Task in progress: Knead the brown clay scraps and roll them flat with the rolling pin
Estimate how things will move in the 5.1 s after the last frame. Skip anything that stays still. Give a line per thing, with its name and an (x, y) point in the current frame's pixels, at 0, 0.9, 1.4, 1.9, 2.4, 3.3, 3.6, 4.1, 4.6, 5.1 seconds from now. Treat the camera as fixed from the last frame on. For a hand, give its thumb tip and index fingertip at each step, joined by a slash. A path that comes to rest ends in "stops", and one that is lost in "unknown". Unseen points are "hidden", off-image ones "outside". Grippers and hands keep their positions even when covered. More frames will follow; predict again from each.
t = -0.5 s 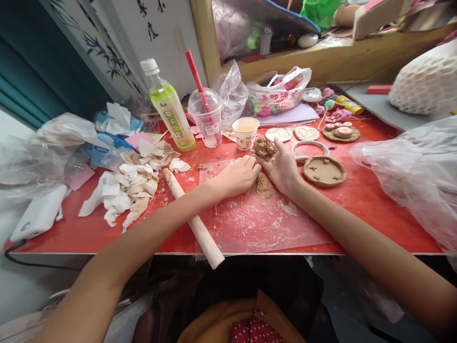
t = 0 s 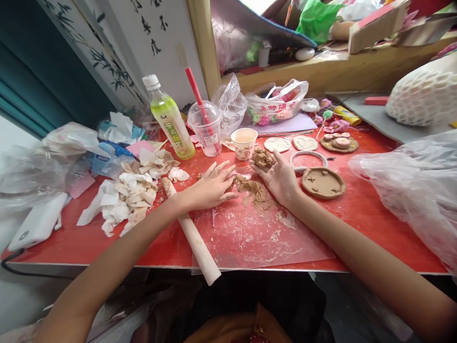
left hand: (235, 194)/(238, 179) (233, 184)/(249, 190) (229, 180)/(252, 181) (218, 186)/(243, 185) (210, 195)/(229, 194) (218, 181)/(240, 185) (218, 179)/(238, 184) (217, 188)/(242, 193) (223, 187)/(243, 195) (237, 192)/(252, 176)

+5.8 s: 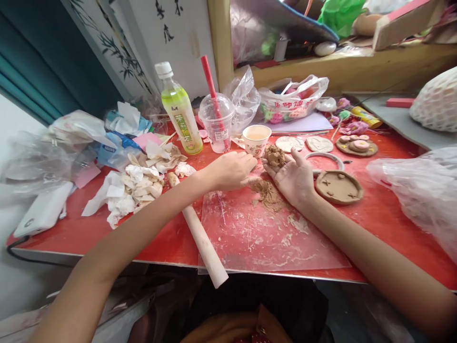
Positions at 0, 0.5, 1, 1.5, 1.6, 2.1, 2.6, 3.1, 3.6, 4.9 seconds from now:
lump of brown clay: (276, 157) (276, 157) (275, 158) (273, 158) (272, 157) (262, 165) (265, 175) (258, 173) (265, 170) (258, 161)
left hand: (262, 184)/(254, 173) (276, 197)/(254, 183) (274, 194)/(261, 187) (288, 184)/(278, 175) (270, 166)/(267, 155) (258, 169)/(262, 154) (253, 172)/(257, 173) (264, 173)/(267, 166) (254, 173)/(262, 158) (266, 163)/(263, 151)
right hand: (293, 145)/(280, 149) (293, 145)/(280, 149) (293, 145)/(278, 149) (292, 144)/(278, 149) (287, 145)/(270, 149) (258, 175)/(255, 160) (261, 172)/(273, 183) (263, 166)/(258, 175) (260, 171)/(256, 171) (290, 147)/(257, 157)

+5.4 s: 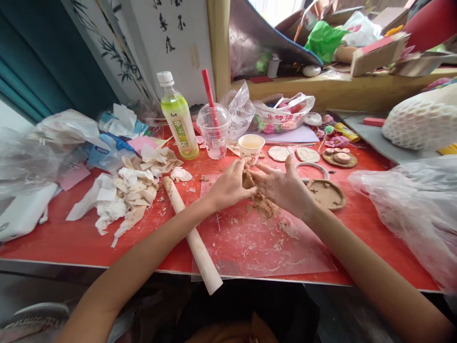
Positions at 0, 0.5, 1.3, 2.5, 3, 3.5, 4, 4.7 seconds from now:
lump of brown clay: (248, 179) (224, 172) (215, 167) (220, 167) (222, 168) (223, 170) (228, 173) hidden
left hand: (257, 187)/(253, 164) (226, 177)/(232, 173) (221, 171)/(222, 167) (224, 172)/(227, 168) (225, 174)/(229, 168) (226, 176)/(230, 169) (228, 179)/(237, 174) (235, 185)/(240, 188)

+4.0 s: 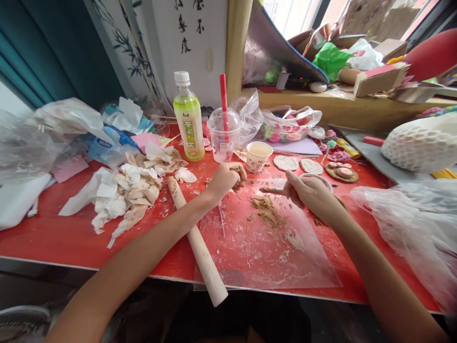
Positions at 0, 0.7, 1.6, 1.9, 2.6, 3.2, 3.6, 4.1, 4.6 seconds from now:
left hand: (237, 183)/(247, 180) (242, 191)/(245, 193) (239, 191)/(243, 193) (239, 193)/(242, 196) (239, 193)/(242, 196) stops
right hand: (287, 175)/(279, 193) (250, 202)/(273, 208) (264, 196)/(266, 204) (265, 193)/(268, 199) (259, 213)/(253, 188) (266, 206)/(258, 188) (262, 214)/(257, 191) (265, 206)/(257, 195) (270, 215)/(262, 192)

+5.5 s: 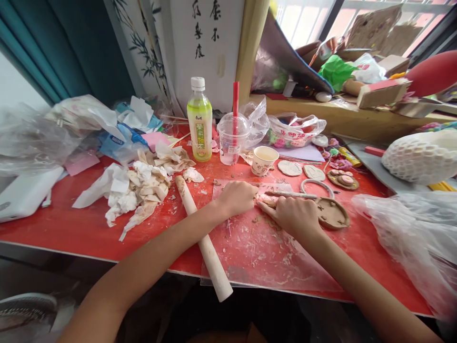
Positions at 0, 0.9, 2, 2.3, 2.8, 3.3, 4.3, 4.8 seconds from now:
left hand: (248, 198)/(250, 200) (248, 198)/(250, 200) (247, 198)/(249, 201) (247, 198)/(250, 201) (246, 198)/(249, 201) (249, 198)/(250, 202) (246, 162)/(252, 171) (247, 169)/(235, 177)
right hand: (262, 204)/(283, 214) (272, 202)/(275, 211) (270, 212)/(263, 199) (270, 210)/(260, 204) (273, 214)/(265, 200) (274, 213)/(261, 210) (248, 178)/(251, 152) (278, 194)/(267, 185)

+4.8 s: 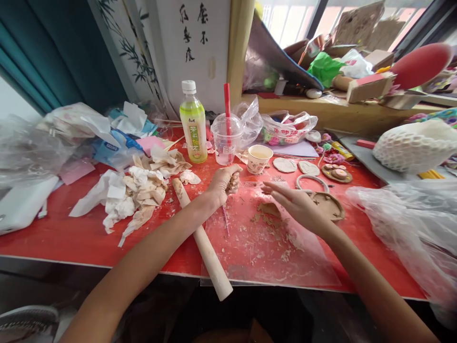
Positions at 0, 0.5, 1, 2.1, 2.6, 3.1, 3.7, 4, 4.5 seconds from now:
right hand: (274, 191)/(262, 183) (279, 212)/(269, 198) (272, 226)/(269, 193) (262, 208)/(260, 185) (267, 209)/(263, 187) (273, 211)/(262, 192) (281, 203)/(275, 187) (272, 210)/(289, 217) (259, 205)/(272, 214)

